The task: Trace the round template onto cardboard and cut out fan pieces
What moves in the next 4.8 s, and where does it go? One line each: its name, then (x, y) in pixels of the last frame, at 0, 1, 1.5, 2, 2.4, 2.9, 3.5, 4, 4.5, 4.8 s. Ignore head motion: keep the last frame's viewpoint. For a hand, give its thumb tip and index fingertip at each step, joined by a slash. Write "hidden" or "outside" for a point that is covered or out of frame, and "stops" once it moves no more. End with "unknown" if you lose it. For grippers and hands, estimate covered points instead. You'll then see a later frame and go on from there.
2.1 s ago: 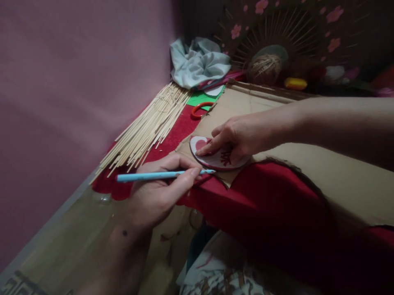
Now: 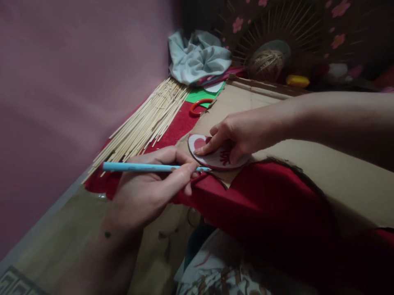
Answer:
light blue pencil: (156, 168) (156, 148) (139, 132) (146, 136) (157, 117) (163, 109) (178, 135) (162, 111) (175, 96) (173, 89)
left hand: (199, 164)/(196, 171) (192, 151)/(188, 162) (171, 139)/(171, 147) (178, 144)/(178, 152) (179, 132)/(174, 141) (180, 119)/(178, 128) (186, 147)/(191, 163) (178, 123)/(175, 134) (190, 108)/(182, 117) (187, 102)/(183, 109)
right hand: (232, 160)/(196, 156) (232, 158)/(193, 153) (232, 158)/(192, 155) (232, 156)/(191, 151) (231, 157)/(188, 143) (228, 157)/(190, 145) (231, 156)/(190, 147) (232, 156)/(189, 145) stops

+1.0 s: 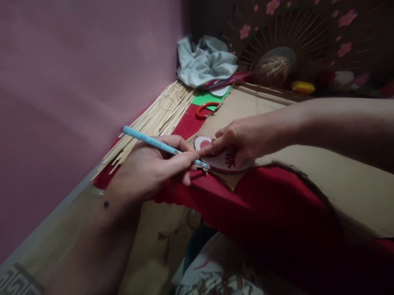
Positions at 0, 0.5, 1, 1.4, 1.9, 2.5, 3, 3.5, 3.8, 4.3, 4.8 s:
light blue pencil: (166, 148) (150, 133) (156, 136) (167, 119) (172, 111) (187, 137) (171, 113) (184, 99) (182, 92) (179, 113) (173, 112)
left hand: (200, 152)/(195, 163) (180, 140)/(179, 148) (186, 145)/(186, 153) (187, 134)/(182, 143) (188, 121)/(186, 130) (195, 149)/(199, 165) (186, 125)/(183, 136) (197, 111)/(190, 120) (195, 105)/(191, 112) (192, 122)/(192, 134) (187, 120)/(187, 128)
right hand: (238, 161)/(199, 155) (237, 161)/(198, 156) (237, 159)/(197, 152) (237, 160)/(194, 145) (234, 160)/(196, 147) (237, 159)/(196, 149) (237, 159)/(195, 146) stops

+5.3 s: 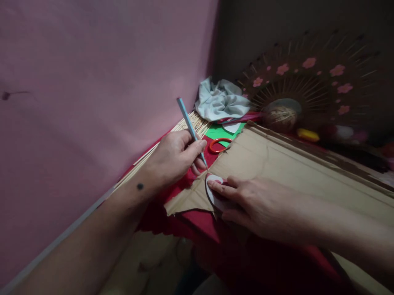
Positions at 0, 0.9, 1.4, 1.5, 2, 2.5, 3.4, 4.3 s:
light blue pencil: (193, 134) (258, 154) (257, 157) (249, 153) (269, 163) (250, 155) (221, 146) (203, 142)
red and white half-round template: (223, 197) (235, 193) (239, 195) (238, 196) (238, 196) (239, 196) (230, 195) (228, 194)
left hand: (209, 144)/(204, 151) (275, 166)/(262, 167) (273, 169)/(259, 169) (262, 166)/(251, 166) (287, 179)/(276, 178) (267, 170)/(255, 170) (235, 161)/(228, 162) (219, 158)/(214, 160)
right hand: (224, 208)/(212, 189) (218, 204)/(218, 187) (220, 204)/(220, 190) (219, 204)/(221, 194) (219, 208)/(219, 201) (220, 205)/(221, 191) stops

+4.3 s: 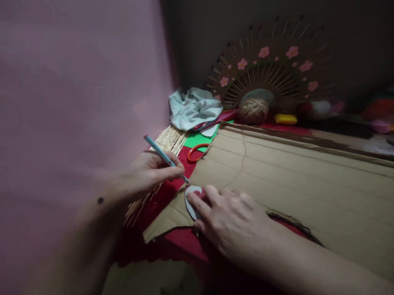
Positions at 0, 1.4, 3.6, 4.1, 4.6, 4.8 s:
light blue pencil: (167, 160) (181, 159) (261, 281) (274, 294) (265, 283) (269, 282)
red and white half-round template: (205, 205) (211, 203) (217, 205) stops
left hand: (186, 172)/(183, 174) (208, 170)/(205, 168) (259, 243)/(273, 235) (266, 250)/(272, 239) (260, 242)/(270, 233) (262, 241)/(270, 231)
right hand: (198, 219)/(196, 202) (196, 221)/(195, 202) (217, 204)/(199, 206) (223, 208)/(193, 202) unknown

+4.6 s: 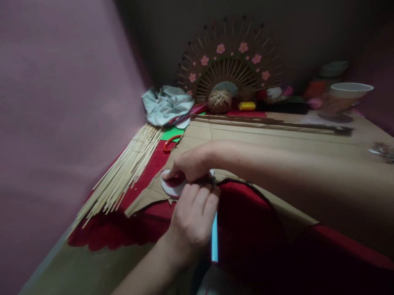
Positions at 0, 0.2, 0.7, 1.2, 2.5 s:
light blue pencil: (215, 224) (217, 222) (203, 249) (177, 265) (23, 138)
red and white half-round template: (186, 181) (186, 182) (187, 184) (187, 184) (137, 138)
left hand: (214, 199)/(221, 191) (215, 198)/(220, 190) (206, 218)/(214, 209) (190, 242)/(201, 236) (104, 147)/(100, 146)

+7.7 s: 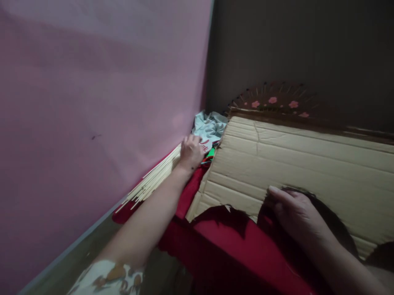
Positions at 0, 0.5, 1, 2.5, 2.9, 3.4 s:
red and white half-round template: (203, 148) (198, 147) (242, 179) (245, 193) (247, 194) (251, 197)
large brown cardboard sheet: (311, 172) (313, 170) (318, 171) (332, 176) (335, 176) (335, 174)
left hand: (204, 146)/(201, 140) (204, 152)/(196, 140) (233, 192)/(239, 161) (240, 208)/(246, 184) (238, 210)/(246, 186) (233, 191)/(219, 153)
right hand: (268, 188)/(272, 195) (269, 186)/(271, 190) (272, 185)/(269, 186) (273, 192)/(265, 185) stops

